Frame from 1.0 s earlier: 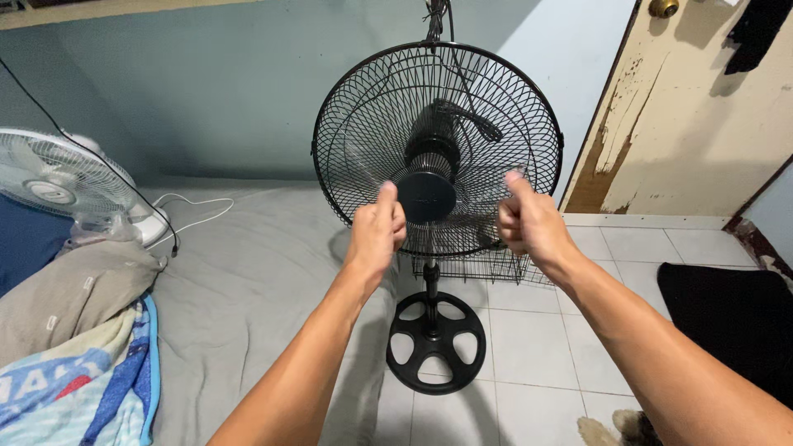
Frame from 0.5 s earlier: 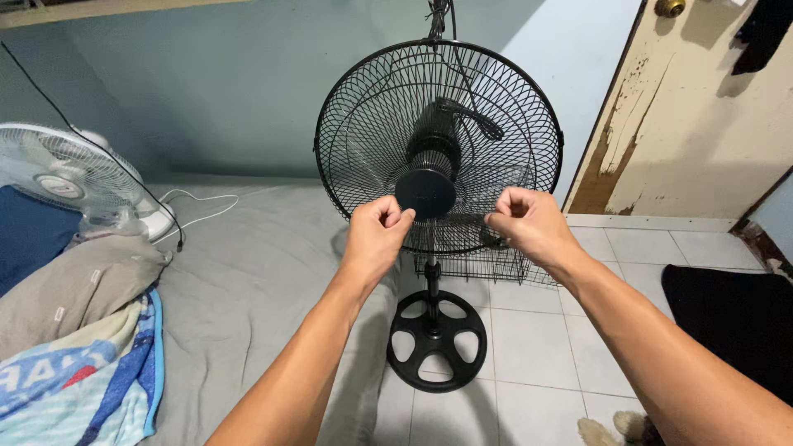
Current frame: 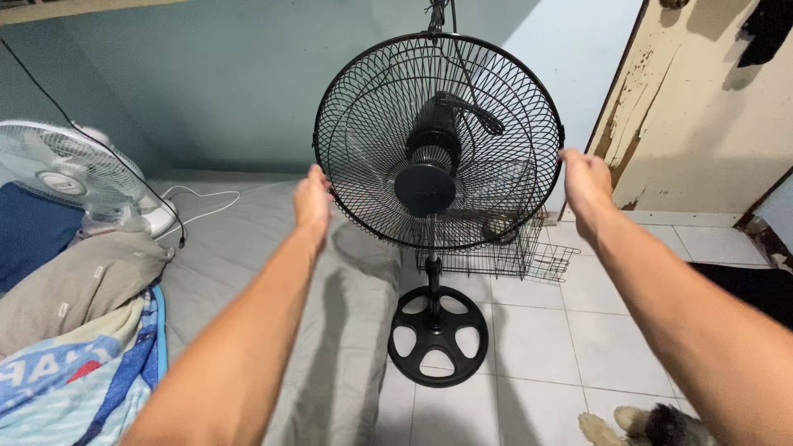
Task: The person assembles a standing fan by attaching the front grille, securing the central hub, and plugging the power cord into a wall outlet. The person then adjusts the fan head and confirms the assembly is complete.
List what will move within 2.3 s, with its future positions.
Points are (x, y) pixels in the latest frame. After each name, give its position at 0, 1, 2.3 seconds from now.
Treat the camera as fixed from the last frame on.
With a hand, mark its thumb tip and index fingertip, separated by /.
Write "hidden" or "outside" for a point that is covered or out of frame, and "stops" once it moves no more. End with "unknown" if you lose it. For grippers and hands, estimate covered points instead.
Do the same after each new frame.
left hand: (314, 168)/(329, 180) (317, 112)/(320, 140) (331, 148)/(332, 154)
right hand: (566, 154)/(561, 166) (558, 107)/(536, 130) (582, 124)/(571, 126)

